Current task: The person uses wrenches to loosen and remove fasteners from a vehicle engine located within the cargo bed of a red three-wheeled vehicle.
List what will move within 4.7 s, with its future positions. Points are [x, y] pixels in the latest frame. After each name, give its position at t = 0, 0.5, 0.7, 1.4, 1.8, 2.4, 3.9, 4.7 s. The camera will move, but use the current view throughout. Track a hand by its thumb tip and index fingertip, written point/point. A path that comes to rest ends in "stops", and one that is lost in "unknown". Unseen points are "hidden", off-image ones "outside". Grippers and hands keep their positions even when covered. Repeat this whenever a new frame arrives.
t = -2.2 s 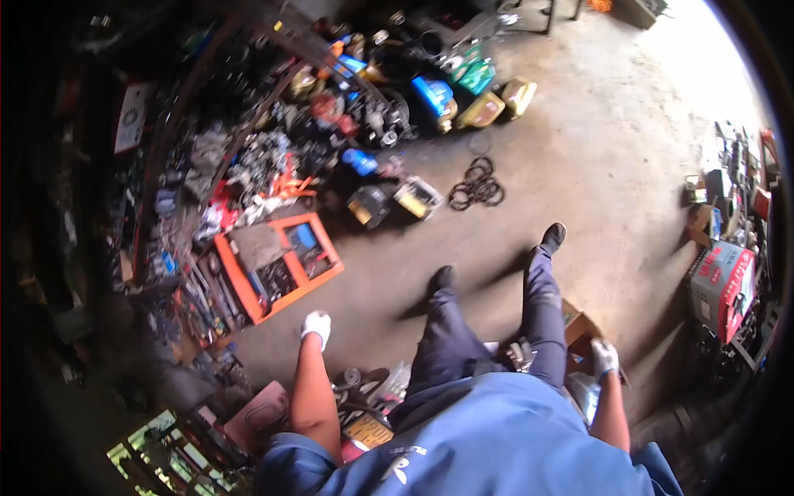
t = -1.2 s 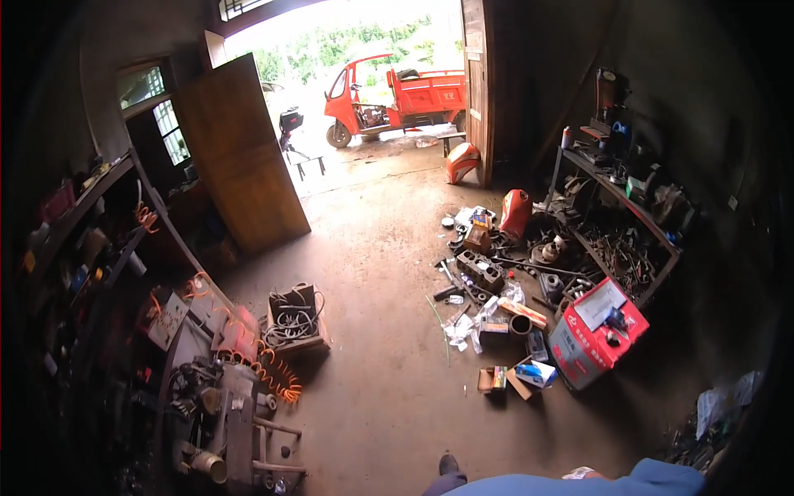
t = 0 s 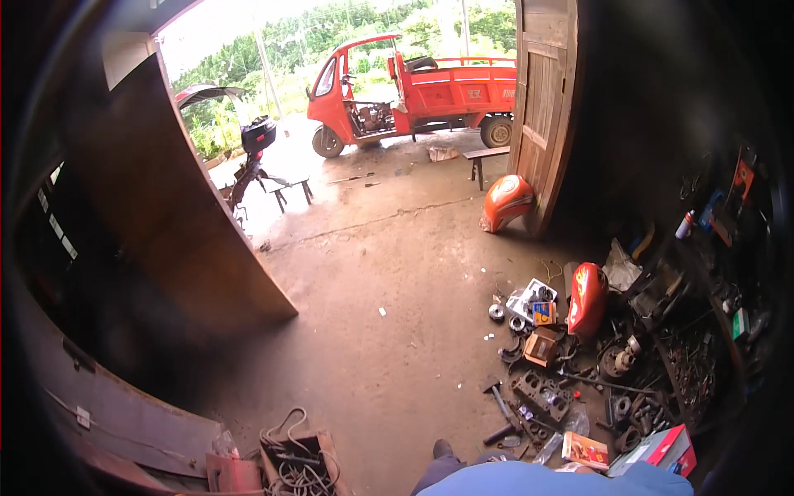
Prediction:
left hand: [376, 488]/[372, 490] [349, 352]/[344, 356] [353, 373]/[351, 380] [334, 227]/[333, 231] [344, 235]/[343, 241] [342, 203]/[342, 207] [289, 153]/[288, 156] [272, 160]/[271, 162]
right hand: [554, 455]/[554, 458] [515, 348]/[517, 353] [489, 283]/[488, 289] [462, 235]/[462, 242] [440, 193]/[442, 199] [421, 165]/[425, 169] [346, 133]/[348, 135] [316, 144]/[319, 146]

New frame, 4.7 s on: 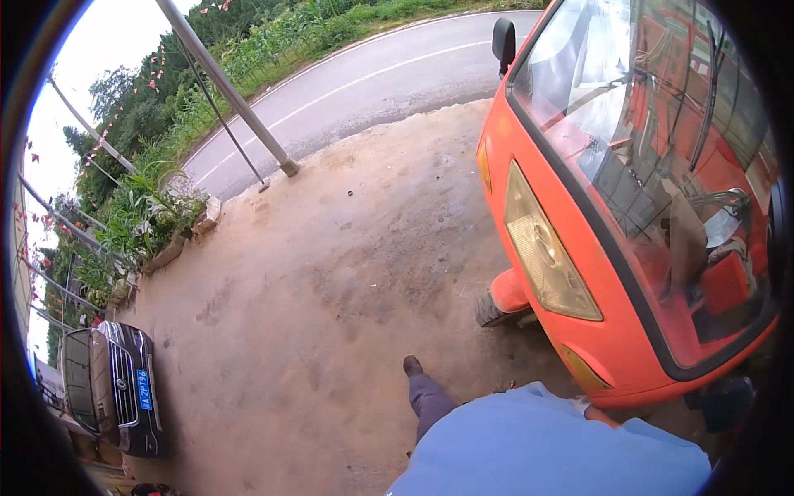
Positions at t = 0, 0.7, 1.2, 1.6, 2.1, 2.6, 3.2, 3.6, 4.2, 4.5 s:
left hand: [407, 473]/[408, 474] [302, 297]/[303, 296] [327, 259]/[328, 261] [361, 155]/[364, 156] [373, 170]/[375, 172] [390, 147]/[387, 153] [461, 110]/[460, 114] [460, 122]/[461, 125] [570, 140]/[574, 135] [570, 141]/[574, 136]
right hand: [567, 411]/[569, 408] [490, 245]/[497, 247] [475, 153]/[482, 159] [494, 138]/[491, 147] [479, 167]/[484, 179] [476, 157]/[475, 170] [534, 108]/[538, 117] [557, 147]/[561, 157] [606, 179]/[607, 181] [608, 184]/[608, 185]

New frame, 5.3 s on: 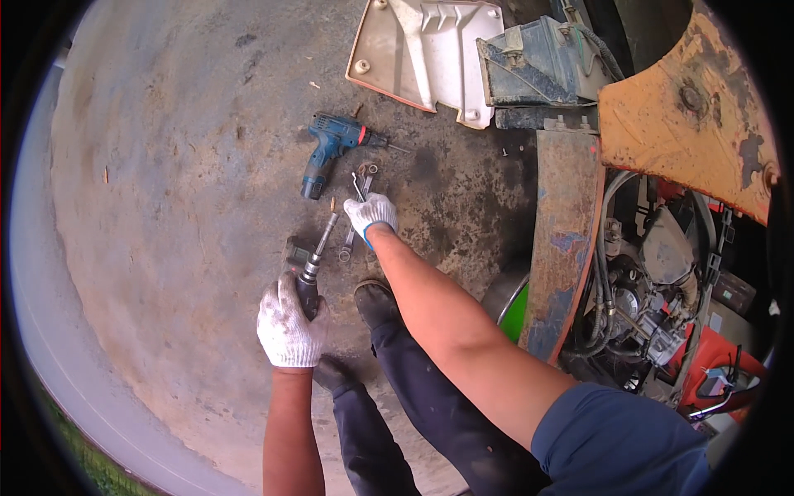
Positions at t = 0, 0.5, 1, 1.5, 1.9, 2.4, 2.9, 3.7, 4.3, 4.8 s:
bunch of metal ring wrenches: [359, 211] [414, 348] [464, 423] [579, 436] [630, 408] [641, 399] [643, 391] [681, 376] [731, 328] [702, 317]
single metal ring wrench: hidden hidden hidden hidden hidden [643, 416] [645, 411] [646, 402] [638, 421] [620, 364]
black cordless impact driver with socket extension: [306, 280] [296, 268] [296, 282] [296, 282] [296, 282] [296, 282] [296, 282] [296, 282] [296, 282] hidden
left hand: [315, 303]/[287, 273] [303, 290]/[275, 258] [341, 352]/[329, 328] [588, 418]/[572, 416] [628, 406]/[626, 393] [644, 392]/[633, 391] [635, 400]/[626, 398] [684, 381]/[672, 390] [718, 338]/[716, 326] [695, 326]/[700, 305]
right hand: [350, 204]/[362, 207] [406, 347]/[402, 337] [461, 411]/[446, 416] [588, 431]/[572, 429] [629, 406]/[626, 401] [653, 414]/[642, 394] [650, 400]/[634, 382] [643, 422]/[637, 392] [643, 436]/[635, 421] [618, 368]/[615, 368]

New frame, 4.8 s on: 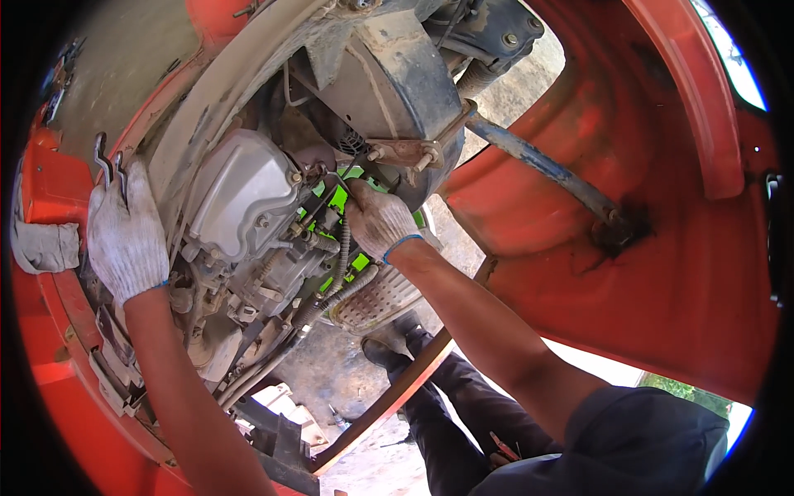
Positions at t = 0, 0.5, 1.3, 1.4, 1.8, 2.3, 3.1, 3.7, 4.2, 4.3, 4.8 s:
single metal ring wrench: [345, 187] [330, 191] [333, 191] [339, 194] [366, 218] [355, 254] [322, 178] [333, 167] [339, 153] [330, 167] [330, 176]
left hand: [139, 166]/[113, 179] [139, 172]/[131, 195] [140, 174]/[133, 194] [141, 173]/[133, 192] [140, 171]/[133, 191] [141, 173]/[133, 194] stops
right hand: [352, 203]/[356, 194] [333, 206]/[338, 198] [342, 198]/[339, 194] [345, 199]/[339, 194] [373, 238]/[363, 244] [358, 245]/[338, 219] [322, 188]/[332, 183] [320, 163]/[319, 185] [308, 159]/[311, 181] [312, 163]/[313, 182] [325, 154]/[310, 172]

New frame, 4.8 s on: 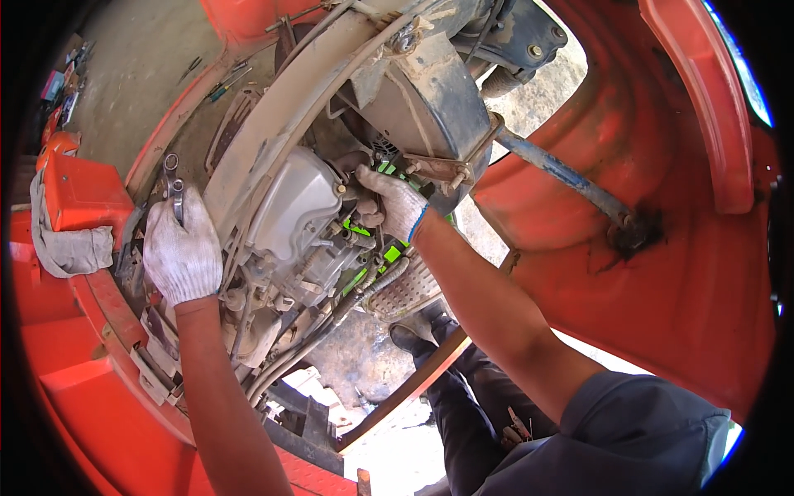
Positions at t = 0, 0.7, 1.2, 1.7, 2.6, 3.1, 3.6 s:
bunch of metal ring wrenches: [175, 196] [178, 193] [184, 187] [182, 192] [186, 189] [204, 184] [193, 197]
single metal ring wrench: [370, 181] [363, 178] [356, 135] [359, 152] [370, 167] [616, 204] [686, 10]
left hand: [189, 188]/[185, 207] [190, 187]/[183, 208] [192, 186]/[188, 205] [193, 186]/[189, 201] [192, 188]/[189, 207] [206, 182]/[202, 204] [206, 191]/[203, 205]
right hand: [364, 161]/[350, 177] [356, 167]/[345, 181] [353, 148]/[351, 176] [348, 155]/[351, 174] [359, 178]/[361, 194] [616, 163]/[595, 155] [683, 15]/[680, 19]

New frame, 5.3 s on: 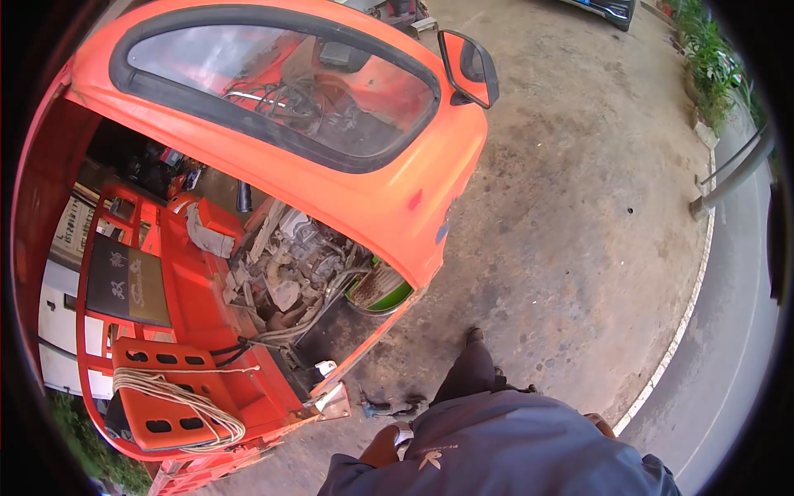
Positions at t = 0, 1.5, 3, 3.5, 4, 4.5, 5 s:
bunch of metal ring wrenches: hidden hidden [396, 96] [292, 74] [250, 98] [224, 135] [232, 145]
single metal ring wrench: hidden [641, 95] [376, 46] hidden hidden hidden [221, 180]
left hand: [415, 435]/[412, 434] [564, 232]/[566, 240] [390, 91]/[399, 95] [290, 74]/[294, 79] [247, 101]/[249, 108] [217, 135]/[216, 139] [231, 150]/[230, 154]
right hand: [577, 421]/[577, 423] [639, 92]/[639, 96] [372, 47]/[377, 49] [289, 68]/[290, 73] [244, 97]/[246, 101] [221, 139]/[226, 145] [215, 174]/[219, 178]

